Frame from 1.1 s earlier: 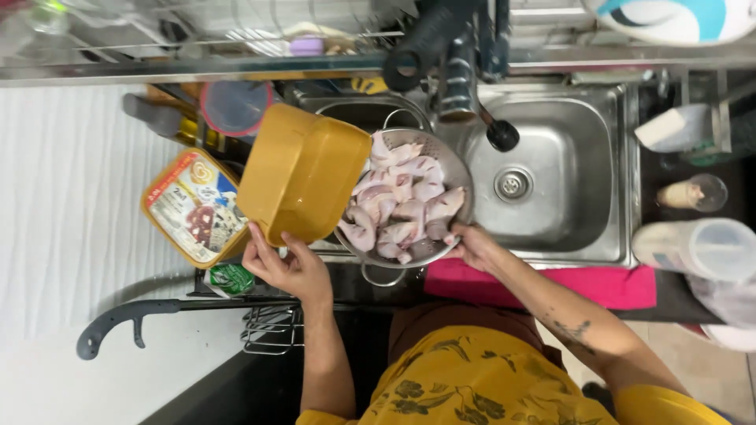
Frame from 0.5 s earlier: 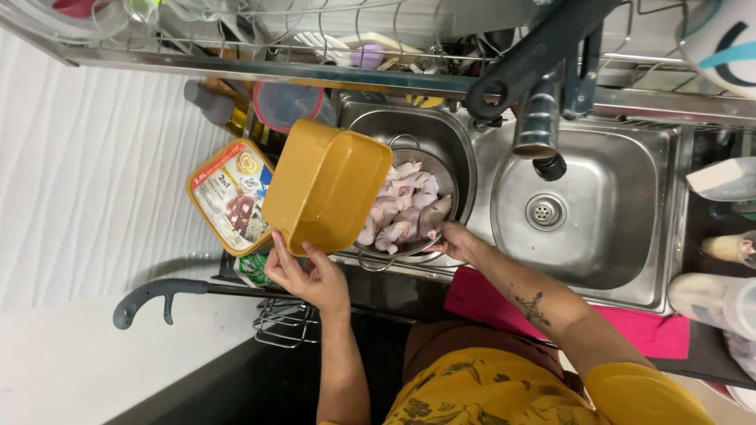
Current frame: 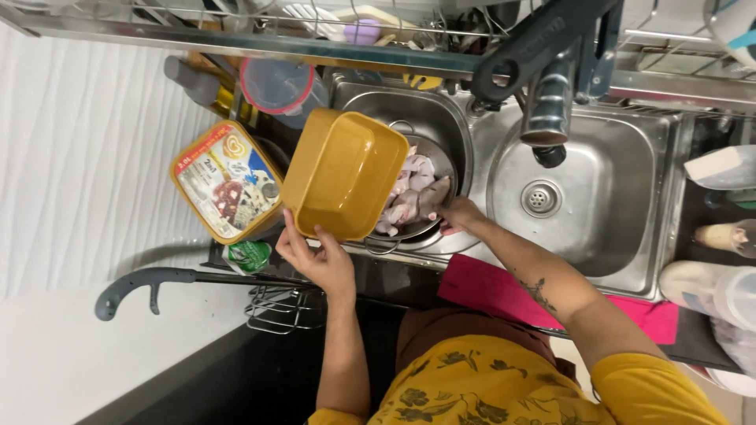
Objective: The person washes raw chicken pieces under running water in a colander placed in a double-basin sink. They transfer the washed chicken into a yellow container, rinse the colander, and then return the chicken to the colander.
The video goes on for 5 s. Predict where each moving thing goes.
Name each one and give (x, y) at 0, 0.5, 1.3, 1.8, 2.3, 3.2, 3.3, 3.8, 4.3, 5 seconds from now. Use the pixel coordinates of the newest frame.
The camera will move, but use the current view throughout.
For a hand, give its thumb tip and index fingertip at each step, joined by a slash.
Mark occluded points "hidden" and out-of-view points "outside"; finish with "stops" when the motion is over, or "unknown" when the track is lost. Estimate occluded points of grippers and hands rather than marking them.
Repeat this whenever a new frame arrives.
yellow plastic container: (346, 176) (424, 190) (592, 224) (592, 236) (614, 245) (623, 249) (623, 250) (625, 258) (622, 251) (615, 242)
raw chicken pieces: (409, 192) (410, 198) (410, 198) (413, 193) (420, 188) (413, 183) (413, 184) (410, 188) (397, 179) (389, 175)
left hand: (315, 227)/(284, 213) (398, 225)/(377, 210) (402, 243)/(405, 231) (390, 218)/(386, 196) (394, 204)/(394, 196) (400, 216)/(407, 191) (402, 225)/(403, 192) (414, 226)/(386, 200) (421, 196)/(408, 167) (404, 180)/(404, 162)
right hand: (433, 206)/(442, 215) (470, 219)/(462, 213) (590, 271)/(607, 233) (582, 272)/(619, 249) (602, 281)/(648, 265) (610, 283)/(660, 271) (611, 285)/(661, 273) (615, 292)/(665, 281) (614, 289)/(664, 274) (610, 281)/(659, 264)

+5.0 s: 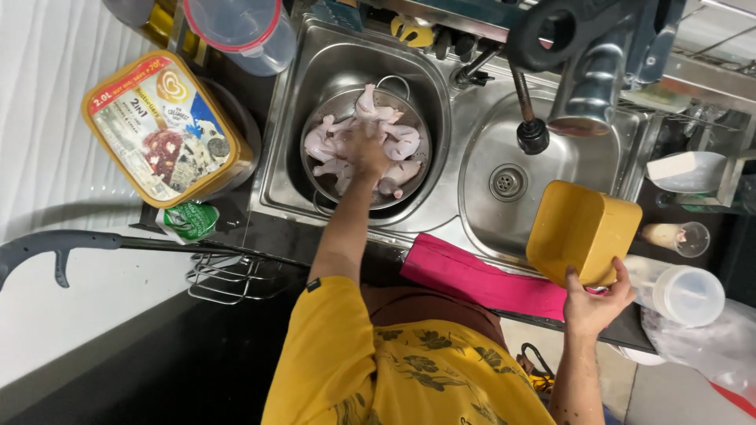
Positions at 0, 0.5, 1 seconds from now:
yellow plastic container: (582, 235) (541, 228) (384, 234)
raw chicken pieces: (363, 143) (370, 147) (389, 144)
left hand: (377, 149)/(378, 129) (391, 160)/(379, 137) (362, 212)/(354, 214)
right hand: (572, 272)/(620, 259) (559, 261)/(564, 254) (477, 273)/(479, 240)

